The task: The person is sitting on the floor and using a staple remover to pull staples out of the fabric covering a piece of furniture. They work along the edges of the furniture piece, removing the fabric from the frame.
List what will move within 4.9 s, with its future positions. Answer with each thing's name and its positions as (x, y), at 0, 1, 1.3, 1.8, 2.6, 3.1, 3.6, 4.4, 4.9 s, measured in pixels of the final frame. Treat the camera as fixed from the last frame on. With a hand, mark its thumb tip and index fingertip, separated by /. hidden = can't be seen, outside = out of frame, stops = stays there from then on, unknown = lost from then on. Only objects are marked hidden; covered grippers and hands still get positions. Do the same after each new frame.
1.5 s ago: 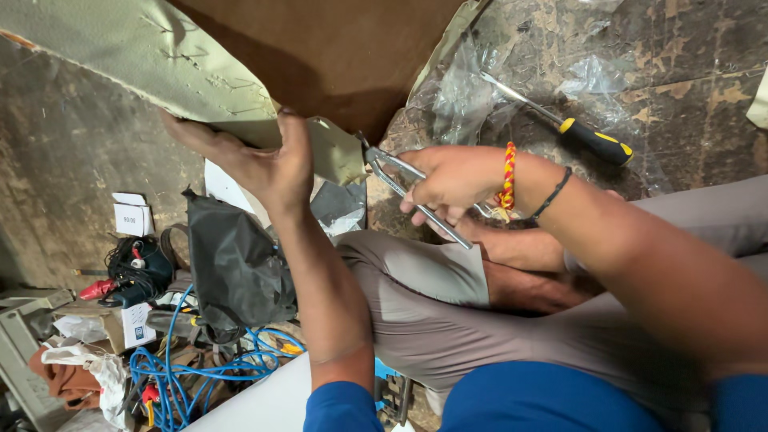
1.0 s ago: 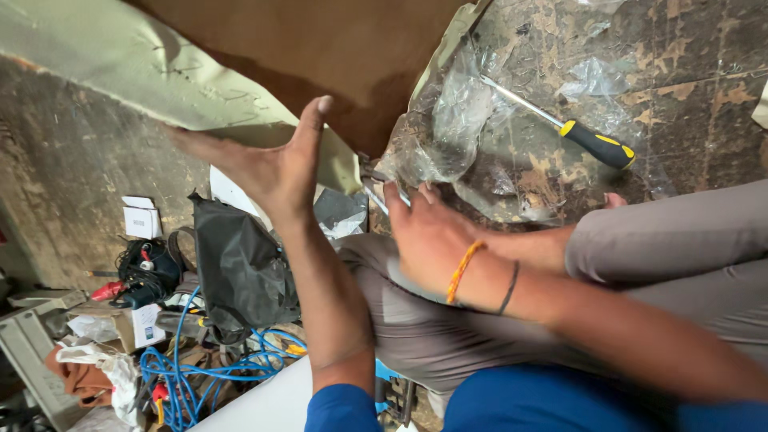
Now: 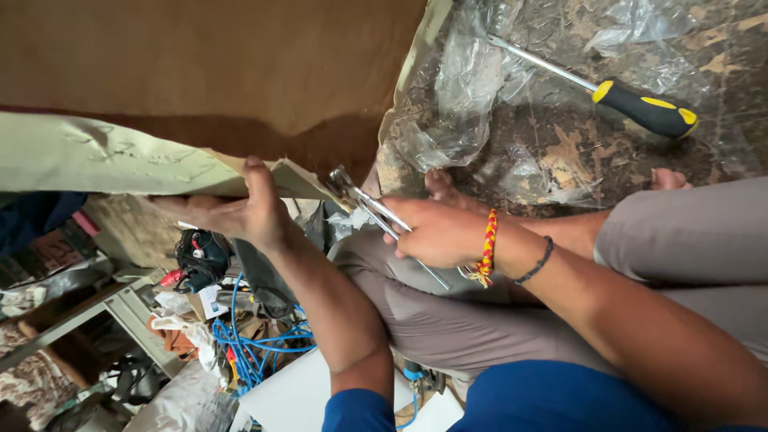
silver metal pincers: (379, 216) (406, 261) (384, 287) (407, 286) (446, 271) (407, 328) (404, 258) (420, 325) (421, 345)
brown board with cream fabric cover: (222, 90) (246, 143) (197, 157) (163, 173) (208, 219) (197, 278) (159, 370) (161, 356) (158, 395)
left hand: (247, 158)/(146, 193) (195, 233)/(151, 192) (212, 242)/(134, 205) (198, 262)/(90, 202) (62, 262)/outside (75, 319)/outside (131, 412)/outside (48, 420)/outside outside
right hand: (396, 243)/(380, 224) (439, 306)/(412, 253) (423, 324)/(379, 267) (421, 323)/(400, 274) (457, 293)/(429, 257) (422, 356)/(387, 302) (417, 279)/(398, 255) (429, 357)/(388, 294) (432, 371)/(388, 315)

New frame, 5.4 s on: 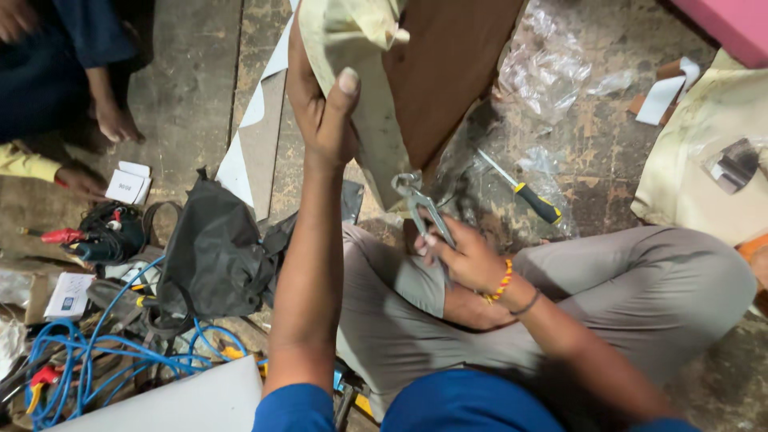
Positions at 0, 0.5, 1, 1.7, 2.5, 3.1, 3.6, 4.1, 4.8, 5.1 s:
silver metal pincers: (424, 216) (424, 233) (415, 215) (429, 221) (423, 214) (425, 218) (417, 206) (432, 218) (407, 213) (429, 232)
brown board with cream fabric cover: (414, 72) (414, 54) (421, 62) (419, 65) (419, 61) (411, 63) (414, 64) (419, 50) (415, 58) (405, 62)
left hand: (350, 83)/(315, 11) (357, 100)/(322, 17) (352, 106)/(317, 26) (347, 105)/(313, 28) (344, 108)/(311, 30) (333, 102)/(297, 39) (343, 95)/(309, 25) (349, 127)/(316, 49) (344, 135)/(311, 56) (333, 144)/(297, 76)
right hand: (429, 240)/(418, 218) (433, 233)/(398, 217) (421, 245)/(411, 217) (435, 221)/(413, 208) (420, 222)/(407, 204) (431, 224)/(408, 208) (423, 231)/(414, 206) (437, 221)/(406, 200) (422, 239)/(414, 219) (434, 245)/(415, 217)

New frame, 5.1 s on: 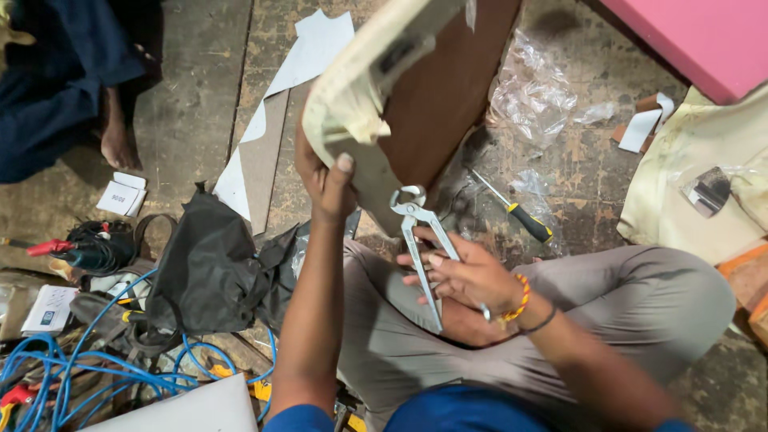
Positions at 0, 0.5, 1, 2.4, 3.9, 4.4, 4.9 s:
silver metal pincers: (432, 247) (426, 249) (411, 243) (465, 246) (491, 256) (489, 254) (484, 253)
brown board with cream fabric cover: (418, 86) (416, 95) (419, 97) (351, 126) (352, 112) (371, 116) (375, 117)
left hand: (348, 158)/(315, 95) (345, 190)/(312, 125) (335, 197)/(309, 150) (282, 210)/(265, 203) (266, 215)/(249, 206) (309, 229)/(288, 210) unknown
right hand: (437, 260)/(418, 233) (425, 251)/(402, 233) (419, 260)/(414, 234) (462, 253)/(462, 229) (486, 257)/(488, 246) (483, 256)/(486, 243) (476, 255)/(482, 241)

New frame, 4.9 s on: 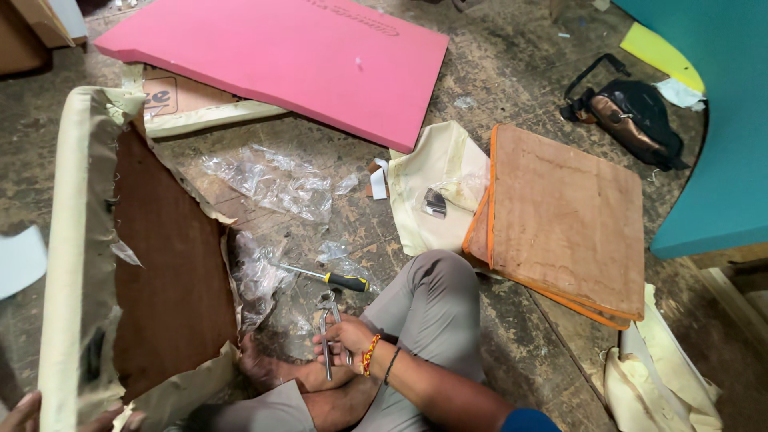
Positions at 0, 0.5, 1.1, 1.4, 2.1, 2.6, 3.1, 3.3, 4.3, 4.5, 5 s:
silver metal pincers: (332, 329) (332, 328) (287, 398) (257, 413) outside (239, 384) (222, 354) (222, 359) (227, 294) (237, 304) (252, 332)
brown board with cream fabric cover: (144, 268) (146, 268) (140, 314) (147, 310) (166, 312) (164, 297) (151, 293) (149, 294) (141, 283) stops
right hand: (325, 334)/(326, 320) (324, 333)/(324, 316) (302, 409)/(274, 393) (283, 428)/(245, 405) outside (264, 403)/(226, 377) (257, 375)/(211, 344) (256, 374)/(220, 349) (258, 303)/(211, 281) (260, 317)/(223, 295) (256, 343)/(236, 319)

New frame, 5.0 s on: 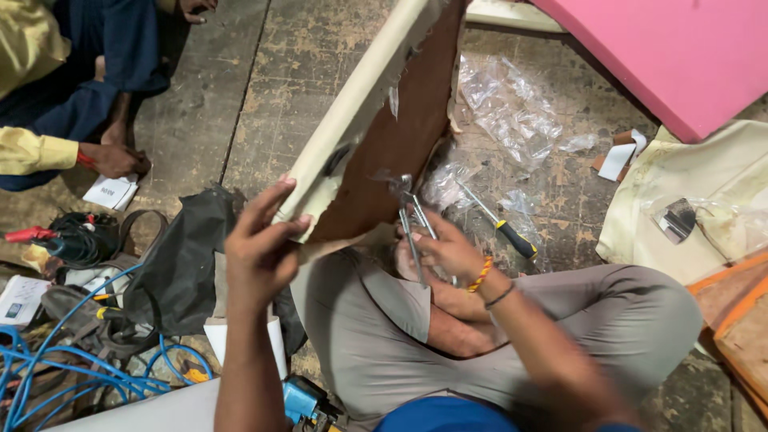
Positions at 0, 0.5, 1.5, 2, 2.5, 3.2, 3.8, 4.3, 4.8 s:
silver metal pincers: (415, 224) (428, 192) (421, 168) (416, 160) (389, 178) (394, 150) hidden hidden (434, 234)
brown board with cream fabric cover: (378, 130) (378, 125) (376, 103) (376, 93) (374, 81) (367, 89) hidden hidden (382, 116)
left hand: (300, 229)/(306, 220) (287, 215)/(281, 204) (334, 139)/(312, 119) (336, 130)/(310, 121) (327, 116)/(299, 109) (324, 118)/(297, 112) unknown
right hand: (415, 235)/(408, 205) (435, 209)/(414, 171) (435, 171)/(397, 145) (422, 175)/(399, 151) (390, 196)/(382, 167) (401, 181)/(399, 146) unknown

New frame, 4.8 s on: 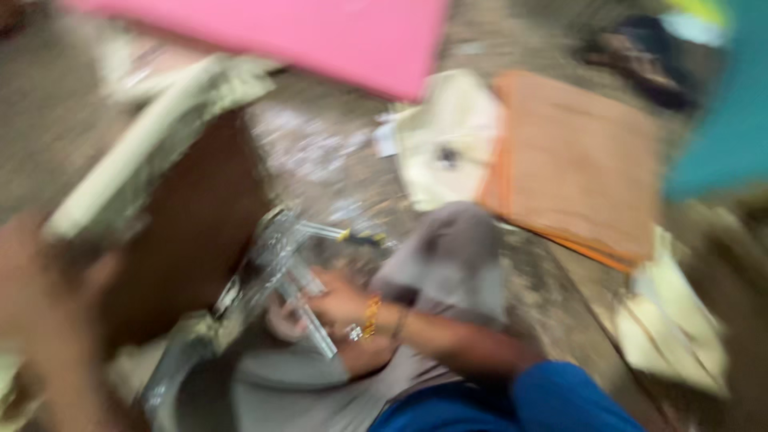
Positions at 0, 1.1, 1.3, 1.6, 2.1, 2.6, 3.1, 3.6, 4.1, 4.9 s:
silver metal pincers: (298, 282) (222, 257) (212, 241) (242, 255) (240, 227) (243, 226) (229, 224) (250, 216) (244, 205) (259, 221)
brown board with cream fabric cover: (168, 216) (152, 237) (150, 239) (149, 235) (146, 232) (143, 231) (138, 233) (142, 232) (140, 232) (147, 232)
left hand: (120, 268)/(62, 243) (150, 258)/(80, 209) (140, 242)/(82, 208) (129, 235)/(74, 200) (126, 228)/(79, 215) (125, 225)/(76, 219) (123, 230)/(75, 219) (118, 230)/(71, 218) (122, 230)/(73, 220) (123, 226)/(72, 214)
right hand: (294, 302)/(283, 284) (226, 277)/(209, 240) (238, 264)/(215, 230) (262, 272)/(245, 245) (243, 242)/(227, 206) (248, 245)/(232, 215) (236, 243)/(219, 208) (257, 240)/(244, 208) (243, 213)/(224, 186) (263, 238)/(252, 210)

